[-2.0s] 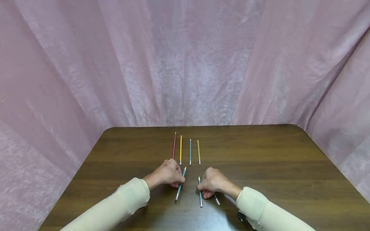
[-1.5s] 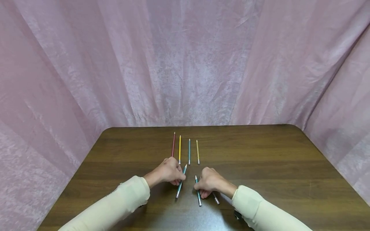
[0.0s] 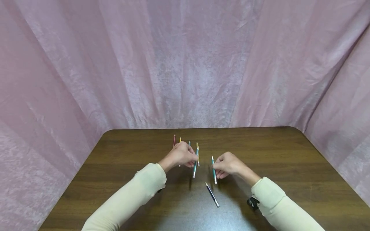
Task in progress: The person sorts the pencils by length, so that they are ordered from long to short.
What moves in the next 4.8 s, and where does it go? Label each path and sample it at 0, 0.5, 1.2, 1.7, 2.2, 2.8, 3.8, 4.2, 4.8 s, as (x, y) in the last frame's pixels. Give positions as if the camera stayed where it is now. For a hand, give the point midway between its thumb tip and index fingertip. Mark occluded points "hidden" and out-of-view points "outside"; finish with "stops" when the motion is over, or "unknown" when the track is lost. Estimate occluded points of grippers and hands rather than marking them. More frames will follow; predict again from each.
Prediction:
teal pencil: (196, 162) (202, 155) (206, 152) (208, 155) stops
shorter teal pencil: (214, 170) (218, 163) (221, 159) (222, 159) (221, 156) (220, 155) stops
left hand: (194, 159) (200, 153) (205, 150) stops
right hand: (211, 169) (216, 162) (219, 158) (220, 158) (219, 154) stops

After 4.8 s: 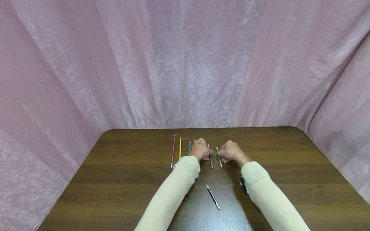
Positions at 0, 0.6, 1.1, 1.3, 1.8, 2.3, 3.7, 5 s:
short dark navy pencil: (213, 196) (213, 196) (213, 196) (213, 196) (213, 196) (213, 196) (214, 196) (230, 164)
left hand: (208, 151) (207, 150) (206, 150) (205, 151) (200, 151) (189, 158) (171, 168) (175, 172)
right hand: (217, 154) (217, 154) (218, 156) (219, 156) (216, 163) (213, 179) (213, 197) (228, 164)

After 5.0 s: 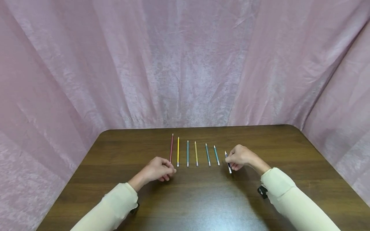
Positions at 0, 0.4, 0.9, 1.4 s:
short dark navy pencil: (228, 162) (226, 157) (224, 156) (223, 156)
left hand: (173, 171) (169, 173) (165, 176) (165, 178)
right hand: (226, 163) (223, 157) stops

